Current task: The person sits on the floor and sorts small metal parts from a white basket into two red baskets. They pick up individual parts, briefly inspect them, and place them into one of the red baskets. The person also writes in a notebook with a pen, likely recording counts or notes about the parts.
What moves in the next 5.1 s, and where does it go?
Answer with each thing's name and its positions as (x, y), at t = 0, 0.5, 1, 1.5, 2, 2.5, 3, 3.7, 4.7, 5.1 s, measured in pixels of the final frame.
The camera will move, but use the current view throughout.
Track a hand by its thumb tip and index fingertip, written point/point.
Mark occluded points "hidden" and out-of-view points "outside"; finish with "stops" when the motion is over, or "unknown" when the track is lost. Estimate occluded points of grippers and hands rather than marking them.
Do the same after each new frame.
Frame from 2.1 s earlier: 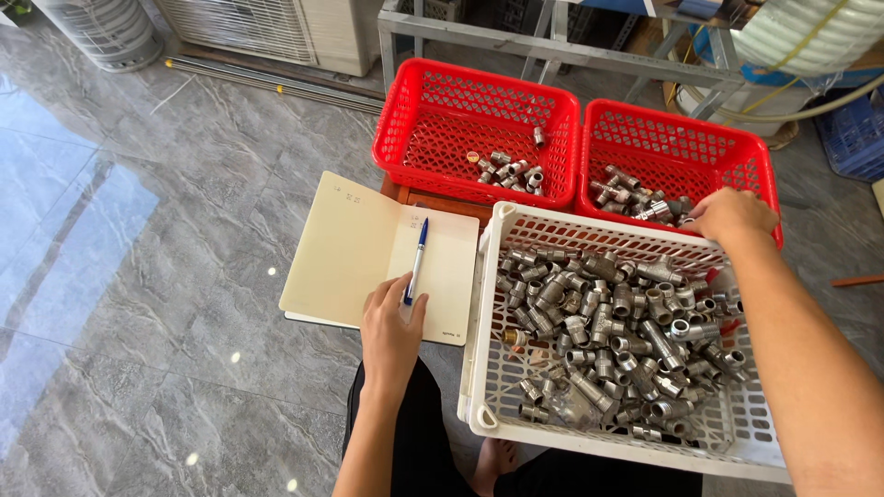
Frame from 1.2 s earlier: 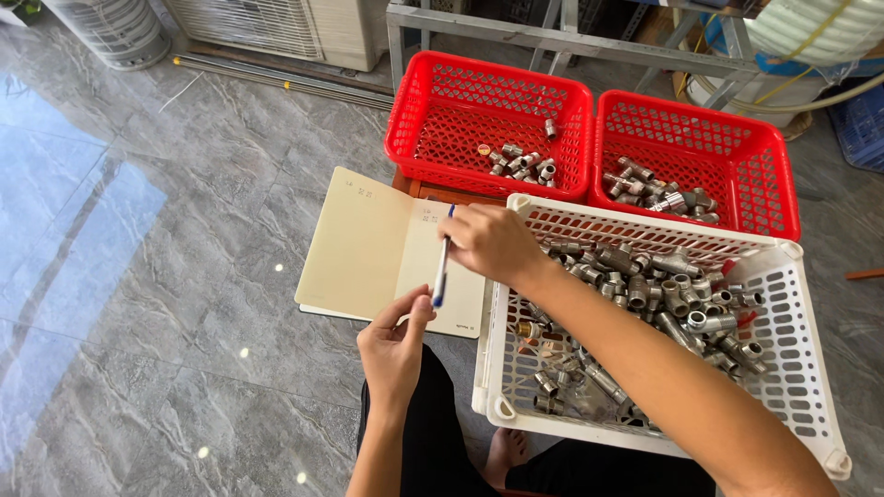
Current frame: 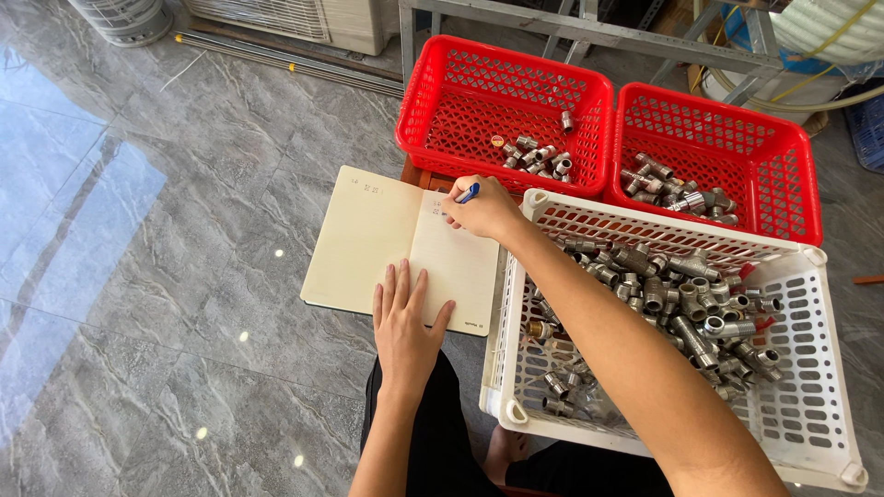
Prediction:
blue and white pen: (466, 195) (467, 194) (460, 205) (447, 272) (460, 270) (460, 270) (460, 270) (460, 270) (427, 206) (416, 177)
small steel pipe fitting: hidden hidden hidden hidden hidden (559, 282) (576, 218) (520, 157) hidden hidden
left hand: (453, 302)/(425, 273) (452, 301)/(424, 273) (449, 299)/(424, 272) (452, 286)/(434, 269) (486, 297)/(478, 270) (532, 321)/(520, 267) (531, 324)/(517, 268) (537, 316)/(511, 267) (367, 288)/(327, 275) (353, 296)/(284, 295)
right hand: (447, 206)/(447, 209) (450, 203)/(450, 208) (447, 201)/(451, 199) (458, 233)/(457, 244) (518, 254)/(510, 261) (577, 324)/(573, 310) (574, 246)/(573, 207) (510, 170)/(522, 146) (390, 197)/(402, 201) (388, 190)/(388, 182)

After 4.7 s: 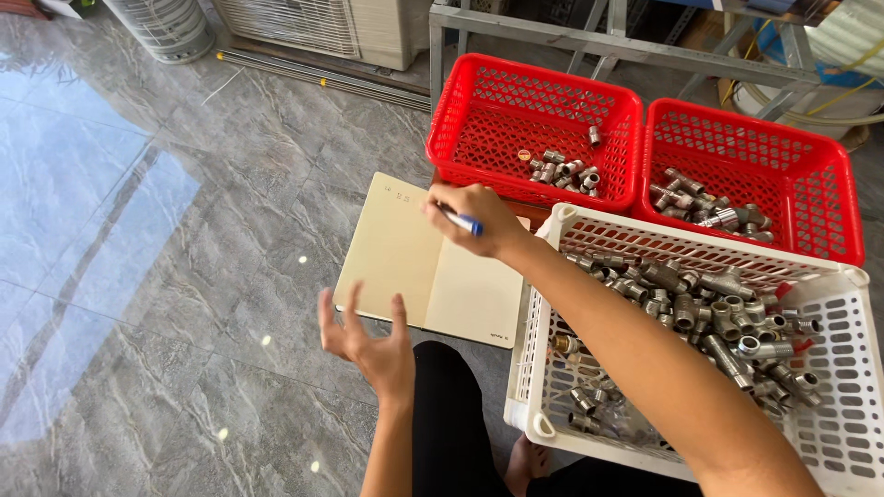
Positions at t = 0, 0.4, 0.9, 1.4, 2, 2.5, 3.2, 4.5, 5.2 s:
blue and white pen: (457, 218) (445, 189) (447, 190) (445, 193) (447, 192) (458, 260) (465, 259) stops
left hand: (399, 297)/(362, 283) (383, 304)/(319, 301) (380, 305)/(319, 298) (378, 305)/(316, 297) (379, 305)/(317, 297) (379, 304)/(315, 300) (426, 308)/(396, 288) (557, 335)/(543, 291) (463, 295)/(454, 271)
right hand: (423, 210)/(433, 214) (419, 202)/(419, 194) (417, 202)/(421, 202) (417, 205)/(419, 202) (418, 204)/(422, 204) (477, 227)/(464, 224) (561, 259)/(551, 256) (669, 209)/(678, 174) (648, 179)/(660, 159)

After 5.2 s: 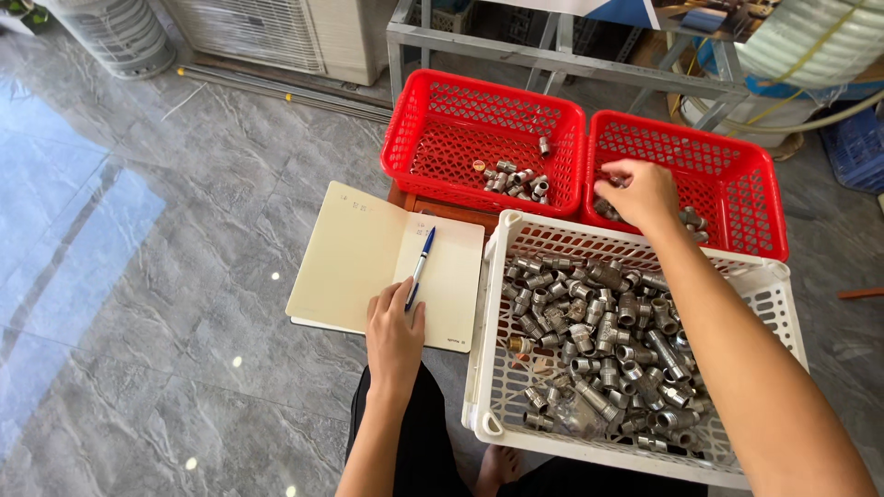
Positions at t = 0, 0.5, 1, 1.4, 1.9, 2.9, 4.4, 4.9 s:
blue and white pen: (420, 268) (422, 282) (445, 217) (451, 206) (450, 211) (441, 223) (434, 280) (434, 280)
left hand: (419, 304)/(410, 281) (414, 320)/(409, 302) (435, 316)/(407, 282) (438, 318)/(409, 289) (437, 319)/(409, 289) (438, 318)/(409, 288) (504, 349)/(491, 299) (503, 350)/(493, 300)
right hand: (592, 187)/(603, 169) (447, 264)/(423, 251) (423, 229)/(423, 220) (435, 222)/(439, 232) (434, 227)/(440, 228) (431, 223)/(437, 219) (541, 349)/(522, 317) (547, 342)/(535, 315)

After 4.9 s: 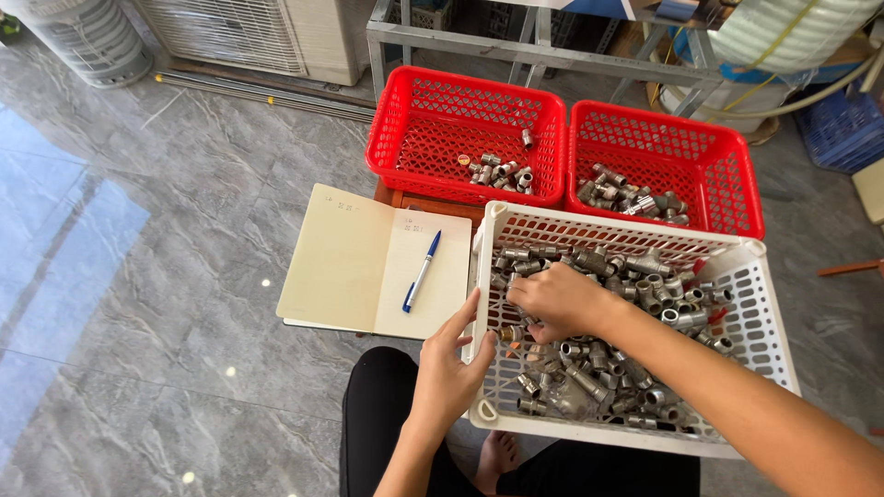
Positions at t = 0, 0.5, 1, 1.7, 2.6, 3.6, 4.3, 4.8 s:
small steel pipe fitting: hidden hidden hidden hidden hidden (537, 308) (544, 290) (549, 270)
right hand: (535, 329)/(523, 302) (535, 323)/(522, 298) (527, 328)/(522, 316) (534, 324)/(523, 301) (535, 326)/(514, 307) (539, 326)/(537, 299) (540, 306)/(540, 273) (544, 279)/(546, 265)

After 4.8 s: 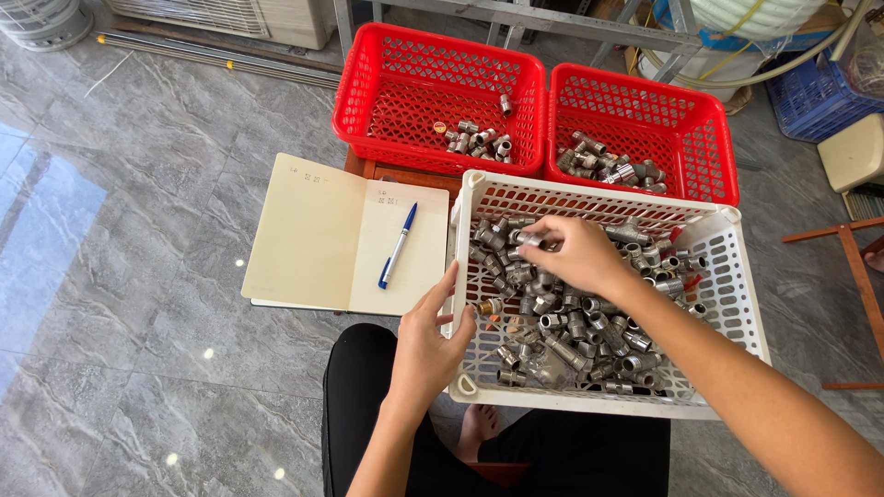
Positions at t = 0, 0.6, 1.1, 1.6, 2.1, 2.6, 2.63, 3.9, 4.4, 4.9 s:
blue and white pen: (398, 244) (398, 244) (398, 244) (398, 244) (398, 244) (379, 224) (374, 224) (379, 160) (375, 153) (403, 244)
small steel pipe fitting: hidden hidden (484, 246) (495, 135) (487, 148) hidden hidden hidden hidden hidden
left hand: (475, 315)/(455, 263) (472, 315)/(454, 264) (467, 310)/(458, 260) (470, 311)/(453, 257) (435, 286)/(422, 257) (366, 263)/(352, 239) (363, 262)/(347, 239) (277, 247)/(271, 246) (281, 247)/(272, 245) (274, 247)/(246, 245)
right hand: (524, 250)/(526, 235) (464, 266)/(494, 250) (478, 255)/(493, 240) (495, 122)/(496, 129) (479, 159)/(481, 140) (400, 219)/(364, 201) (391, 221)/(368, 205) (330, 184)/(337, 183) (330, 176)/(333, 172) (408, 198)/(399, 202)

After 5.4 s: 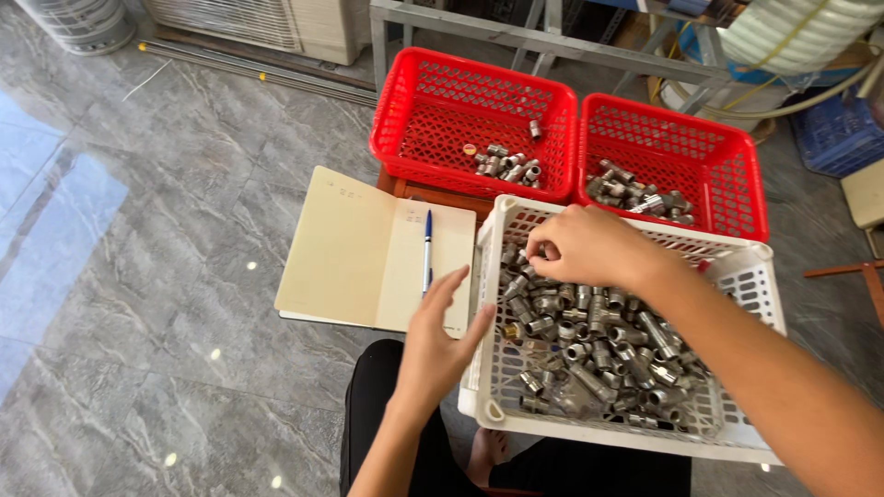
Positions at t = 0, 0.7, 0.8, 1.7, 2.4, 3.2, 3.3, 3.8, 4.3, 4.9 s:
blue and white pen: (427, 254) (427, 254) (427, 254) (423, 251) (404, 188) (400, 178) (399, 178) (397, 180) (408, 258) (409, 256)
small steel pipe fitting: hidden (526, 248) (544, 222) hidden hidden hidden hidden hidden hidden hidden
left hand: (496, 311)/(470, 267) (502, 320)/(490, 272) (501, 319)/(489, 271) (426, 287)/(416, 264) (317, 277)/(274, 265) (309, 279)/(290, 269) (309, 278)/(290, 269) (309, 278)/(290, 270) (305, 279)/(277, 268) (499, 310)/(477, 269)
right hand: (533, 262)/(541, 264) (524, 254)/(527, 246) (544, 228)/(542, 224) (514, 152)/(519, 149) (367, 190)/(361, 171) (360, 206)/(364, 202) (359, 207)/(364, 202) (362, 209)/(366, 203) (428, 215)/(418, 215) (519, 262)/(528, 253)

